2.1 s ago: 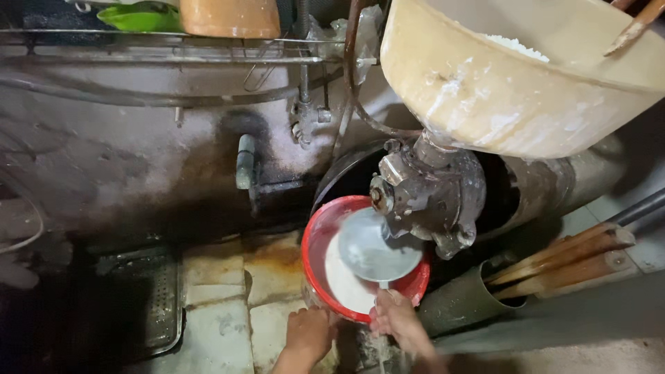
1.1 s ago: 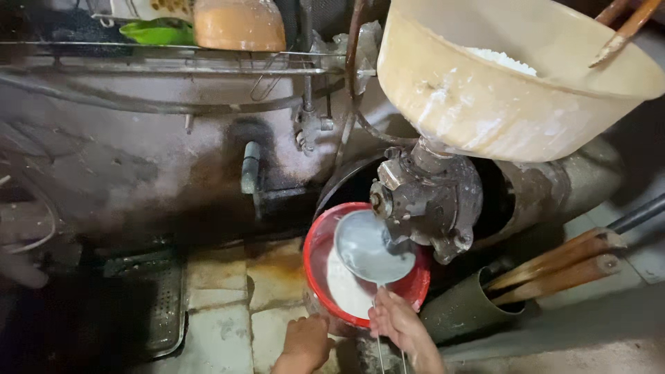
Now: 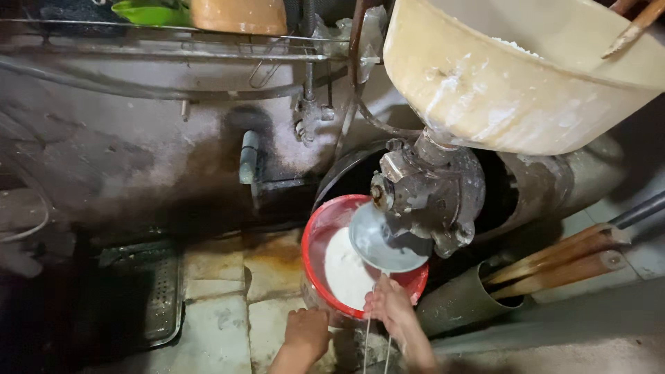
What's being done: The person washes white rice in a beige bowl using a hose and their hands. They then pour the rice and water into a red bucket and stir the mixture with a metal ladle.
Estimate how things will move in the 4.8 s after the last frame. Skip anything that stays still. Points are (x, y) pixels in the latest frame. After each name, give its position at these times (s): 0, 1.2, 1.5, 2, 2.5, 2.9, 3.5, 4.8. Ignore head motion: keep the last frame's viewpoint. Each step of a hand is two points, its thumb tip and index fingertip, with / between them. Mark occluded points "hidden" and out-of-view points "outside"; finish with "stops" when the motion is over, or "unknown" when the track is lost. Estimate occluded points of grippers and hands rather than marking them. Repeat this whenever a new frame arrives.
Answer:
metal strainer with wire handle: (388, 243) (383, 245) (378, 244) (378, 246) (373, 237) (381, 242) (375, 237) (389, 245)

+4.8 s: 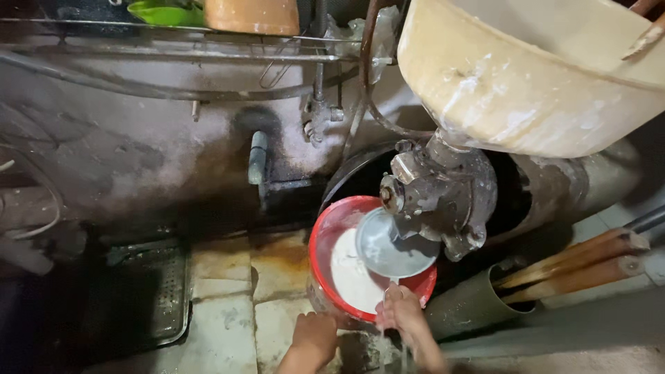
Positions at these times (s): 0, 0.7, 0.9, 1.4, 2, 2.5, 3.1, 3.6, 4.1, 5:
metal strainer with wire handle: (395, 247) (380, 243) (392, 246) (394, 247) (380, 240) (387, 242) (394, 246) (387, 242) (389, 244) (397, 246)
left hand: (339, 340)/(338, 324) (337, 343)/(328, 328) (336, 344)/(330, 332) (334, 339)/(333, 326) (338, 343)/(330, 330) (336, 342)/(332, 327) (337, 341)/(332, 328) (339, 342)/(331, 325) (336, 296)/(332, 308) (332, 292)/(321, 267)
right hand: (392, 284)/(383, 298) (382, 276)/(374, 291) (386, 277)/(376, 289) (387, 280)/(379, 294) (386, 277)/(378, 294) (389, 282)/(381, 292) (388, 279)/(381, 291) (386, 274)/(377, 289) (375, 272)/(371, 279) (363, 254)/(351, 257)

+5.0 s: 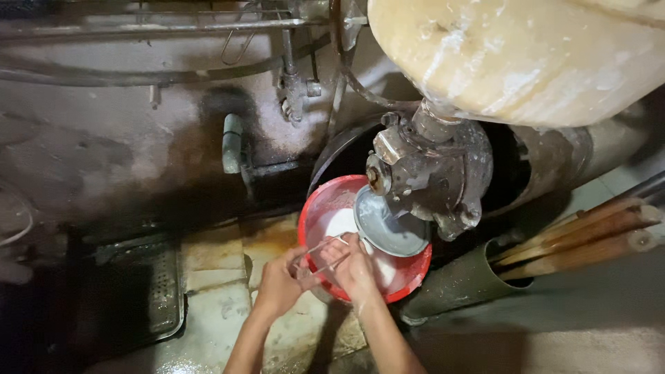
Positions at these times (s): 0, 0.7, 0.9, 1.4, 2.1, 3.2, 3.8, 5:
metal strainer with wire handle: (390, 224) (388, 220) (387, 219) (385, 218) (388, 221) (385, 221) (374, 218) (370, 214)
left hand: (323, 278)/(311, 252) (319, 267)/(313, 239) (318, 268)/(314, 241) (320, 268)/(316, 241) (322, 267)/(317, 239) (308, 256)/(296, 245) (319, 313)/(307, 302) (324, 317)/(313, 305)
right hand: (355, 235)/(343, 238) (424, 279)/(425, 250) (427, 320)/(433, 267) (392, 321)/(401, 294) (387, 320)/(389, 277) (356, 254)/(358, 250) (367, 251)/(359, 262) (370, 245)/(361, 258)

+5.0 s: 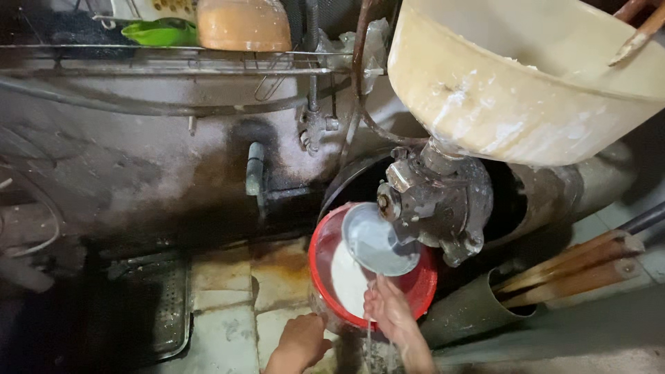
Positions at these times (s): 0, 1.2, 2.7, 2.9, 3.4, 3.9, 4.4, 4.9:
metal strainer with wire handle: (379, 243) (392, 251) (398, 255) (390, 251) (387, 247) (380, 243) (398, 253) (397, 254)
left hand: (331, 345)/(320, 332) (339, 227)/(324, 218) (337, 226)/(321, 216) (335, 227)/(320, 216) (339, 227)/(320, 215) (341, 227)/(318, 215) stops
right hand: (379, 274)/(370, 286) (391, 280)/(380, 292) (389, 281)/(383, 294) (388, 282)/(379, 293) (385, 277)/(377, 290) (381, 276)/(371, 287) (390, 282)/(379, 293) (389, 281)/(379, 293)

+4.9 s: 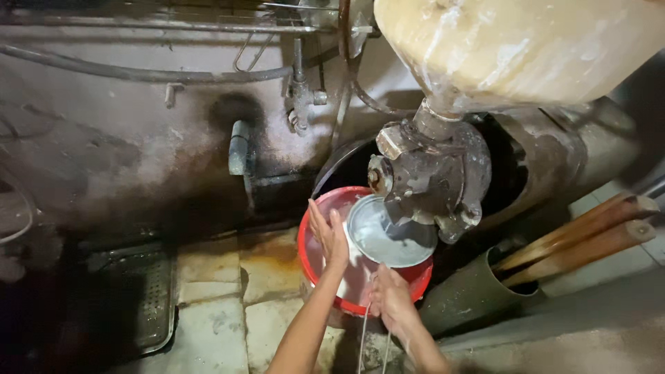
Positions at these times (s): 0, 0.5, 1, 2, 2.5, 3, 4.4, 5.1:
metal strainer with wire handle: (390, 236) (383, 231) (380, 233) (378, 237) (380, 233) (370, 230) (385, 234) (373, 221)
left hand: (333, 213)/(310, 201) (332, 210)/(310, 199) (331, 210)/(311, 199) (337, 211)/(316, 198) (322, 207)/(307, 202) (320, 210)/(312, 210) (322, 209)/(310, 210) (333, 208)/(316, 197)

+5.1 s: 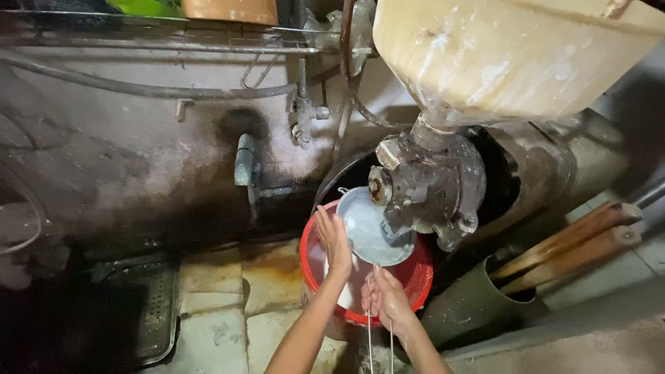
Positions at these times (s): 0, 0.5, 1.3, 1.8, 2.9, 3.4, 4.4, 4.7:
metal strainer with wire handle: (374, 230) (380, 230) (374, 236) (384, 243) (376, 237) (374, 238) (377, 240) (367, 234)
left hand: (335, 217)/(318, 207) (325, 216)/(312, 208) (330, 218)/(312, 211) (370, 188)/(368, 191) (323, 216)/(317, 203) (335, 215)/(318, 207) stops

